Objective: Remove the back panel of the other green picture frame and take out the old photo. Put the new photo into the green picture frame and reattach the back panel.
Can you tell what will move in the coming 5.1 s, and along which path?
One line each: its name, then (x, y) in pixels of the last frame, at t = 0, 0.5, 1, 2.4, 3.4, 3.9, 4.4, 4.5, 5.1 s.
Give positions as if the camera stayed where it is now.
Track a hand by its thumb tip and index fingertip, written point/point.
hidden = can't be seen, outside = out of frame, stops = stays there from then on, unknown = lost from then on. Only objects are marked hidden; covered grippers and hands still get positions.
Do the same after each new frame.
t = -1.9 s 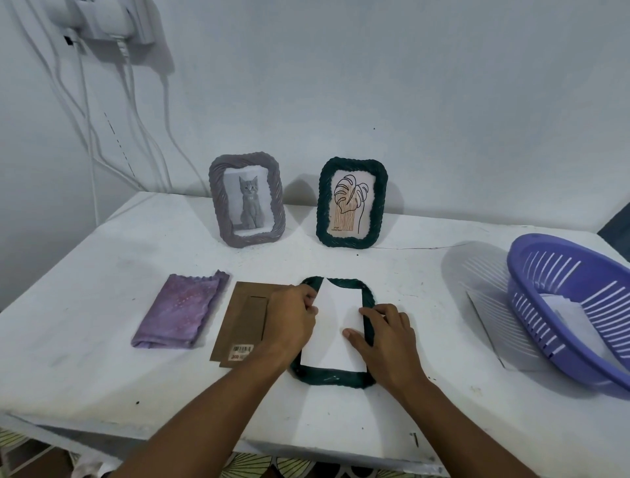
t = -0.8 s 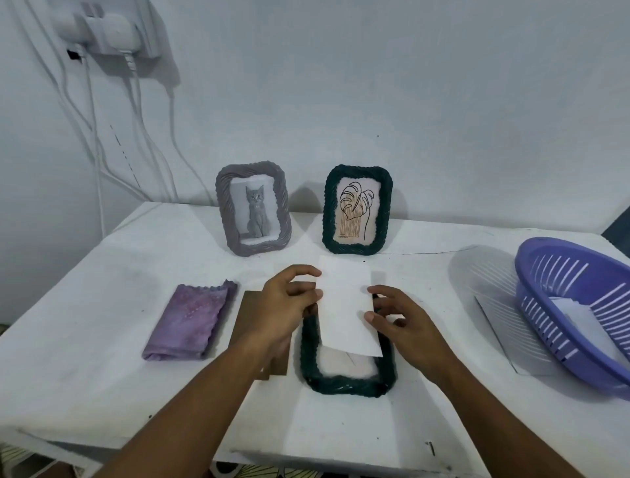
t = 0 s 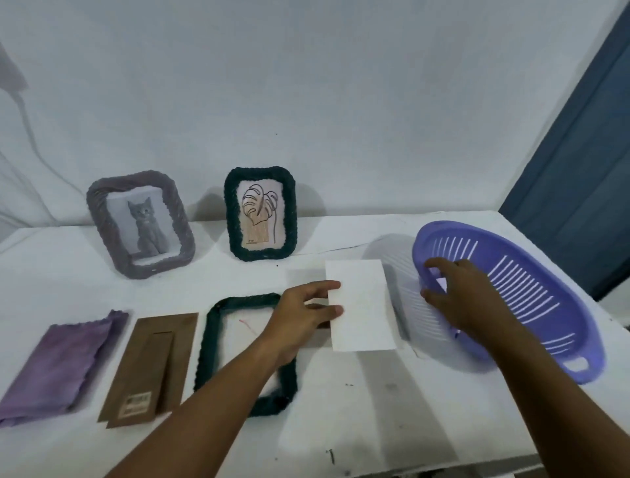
old photo with white back: (360, 305) (424, 314) (430, 325) (422, 323) stops
new cat photo: hidden hidden hidden (488, 305) (377, 222) (240, 299) (232, 362) (230, 363) (229, 356)
purple plastic basket: (504, 296) (525, 291) (513, 297) (498, 301) (481, 289) stops
left hand: (342, 308)/(341, 284) (413, 315)/(404, 291) (418, 315)/(405, 301) (446, 284)/(433, 265) (341, 219)/(330, 177) (239, 282)/(241, 269) (228, 341)/(228, 325) (227, 342)/(228, 325) (230, 335)/(225, 316)
right hand: (418, 290)/(424, 263) (439, 272)/(437, 250) (428, 280)/(429, 257) (488, 288)/(493, 276) (397, 228)/(399, 207) (295, 282)/(291, 262) (271, 340)/(270, 322) (271, 341)/(269, 324) (267, 331)/(266, 313)

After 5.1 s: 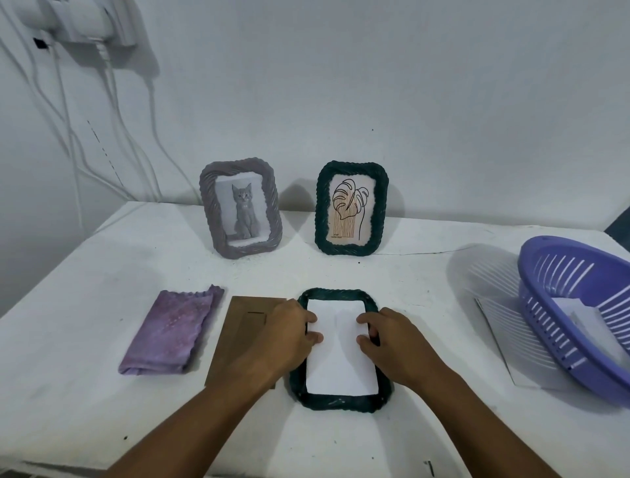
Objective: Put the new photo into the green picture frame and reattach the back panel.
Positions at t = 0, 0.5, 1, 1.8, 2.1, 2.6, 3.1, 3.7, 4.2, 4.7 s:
brown cardboard back panel: (244, 337) (244, 337) (244, 337) (244, 337) (244, 337) (251, 338) (316, 338) (338, 342) stops
left hand: (322, 325)/(314, 306) (325, 325)/(316, 306) (324, 323)/(314, 307) (308, 315)/(303, 308) (260, 344)/(227, 340) (263, 347)/(234, 343) (327, 335)/(296, 330) (353, 340)/(318, 332) (355, 344)/(319, 335) (357, 346)/(317, 334)
right hand: (358, 327)/(354, 308) (358, 325)/(355, 307) (357, 325)/(354, 306) (369, 317)/(367, 302) (379, 319)/(376, 303) (376, 325)/(374, 310) (383, 323)/(374, 310) (386, 323)/(374, 310) (385, 323)/(373, 309) (374, 325)/(363, 303)

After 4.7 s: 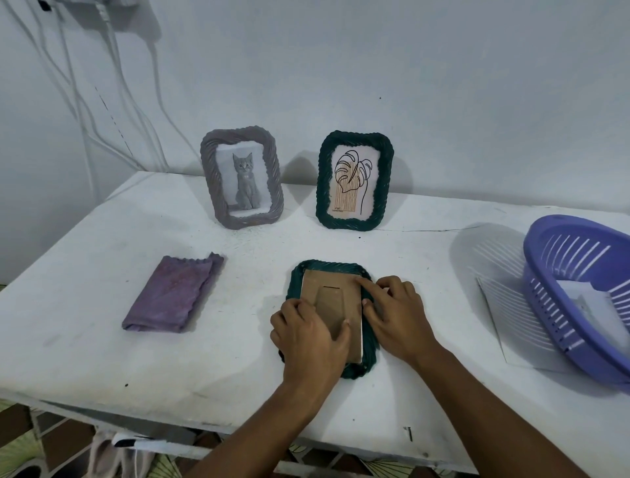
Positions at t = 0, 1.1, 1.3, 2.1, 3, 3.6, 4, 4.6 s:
brown cardboard back panel: (332, 315) (328, 316) (329, 316) (326, 314) (325, 313) (316, 312) (314, 314) (312, 318)
left hand: (347, 316)/(310, 304) (316, 297)/(309, 293) (312, 295)/(306, 289) (313, 279)/(308, 252) (310, 279)/(311, 261) (293, 358)/(306, 333) (292, 361)/(299, 341) (292, 361)/(293, 345)
right hand: (367, 298)/(359, 277) (361, 321)/(361, 281) (361, 311)/(362, 281) (348, 286)/(359, 258) (350, 288)/(354, 267) (355, 361)/(349, 327) (354, 368)/(356, 342) (354, 362)/(355, 342)

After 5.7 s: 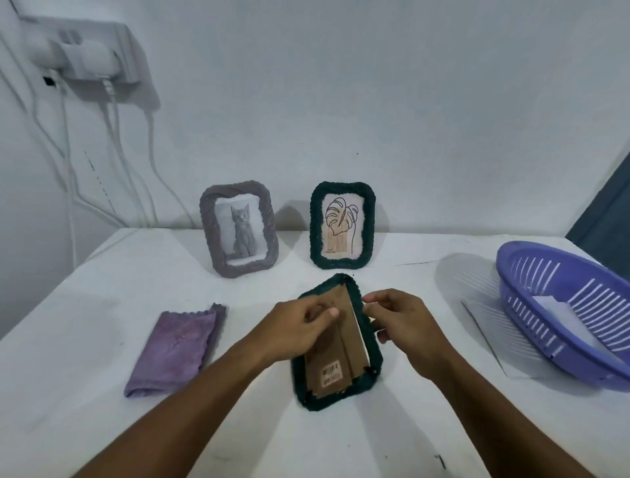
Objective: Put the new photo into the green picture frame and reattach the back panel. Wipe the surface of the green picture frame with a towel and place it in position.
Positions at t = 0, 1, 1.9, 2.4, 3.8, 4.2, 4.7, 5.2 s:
purple towel: (175, 351) (175, 351) (173, 343) (313, 312) (330, 318) (337, 320) (334, 333) (331, 335)
left hand: (337, 307)/(338, 300) (298, 322)/(299, 304) (198, 315)/(201, 305) (321, 268)/(324, 273) (306, 342)/(306, 315) (306, 350)/(305, 313) stops
right hand: (367, 304)/(362, 300) (362, 330)/(361, 312) (359, 331)/(356, 314) (326, 295)/(318, 284) (323, 326)/(328, 311) (338, 332)/(346, 318) (350, 360)/(349, 347) (341, 368)/(341, 351)

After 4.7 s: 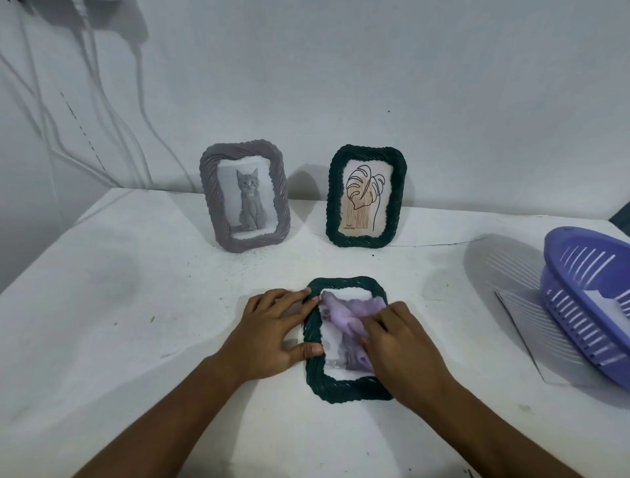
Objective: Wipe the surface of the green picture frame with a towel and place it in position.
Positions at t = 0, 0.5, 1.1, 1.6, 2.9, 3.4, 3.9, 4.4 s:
green woven picture frame: (350, 339) (350, 339) (355, 342) (352, 344) (352, 344) (352, 344) (356, 339) (433, 288)
new cat photo: (343, 343) (343, 343) (343, 343) (343, 343) (343, 343) (343, 343) (355, 336) (438, 283)
purple towel: (352, 323) (349, 325) (371, 281) (353, 306) (206, 324) (217, 323) (192, 317) (192, 317)
left hand: (322, 344)/(319, 296) (323, 344)/(320, 300) (327, 287)/(330, 280) (329, 285)/(336, 270) (171, 330)/(175, 305) (216, 323)/(228, 316) (323, 318)/(328, 294) (376, 276)/(385, 250)
right hand: (369, 354)/(369, 340) (358, 360)/(358, 343) (393, 275)/(372, 274) (372, 306)/(381, 261) (206, 342)/(215, 301) (311, 294)/(319, 271) (377, 319)/(376, 296) (464, 271)/(460, 244)

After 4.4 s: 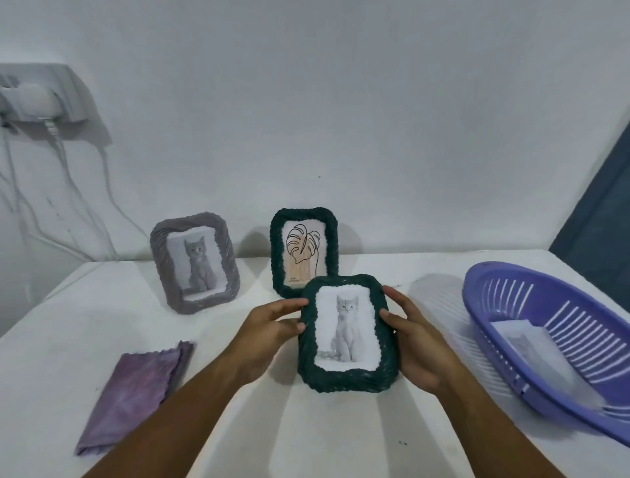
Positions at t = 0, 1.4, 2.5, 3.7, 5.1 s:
green woven picture frame: (348, 333) (404, 243) (403, 253) stops
old photo with white back: (497, 389) (497, 389) (497, 389) (431, 319) (557, 384)
new cat photo: (346, 328) (405, 242) (403, 253) stops
purple plastic basket: (556, 345) (556, 345) (581, 369) (568, 361) (563, 361)
left hand: (302, 326)/(309, 300) (368, 247)/(381, 213) (436, 320)/(421, 301) (432, 300)/(419, 272) (524, 326)/(523, 317)
right hand: (379, 314)/(375, 289) (427, 241)/(436, 206) (476, 271)/(474, 256) (484, 286)/(474, 261) (540, 326)/(537, 308)

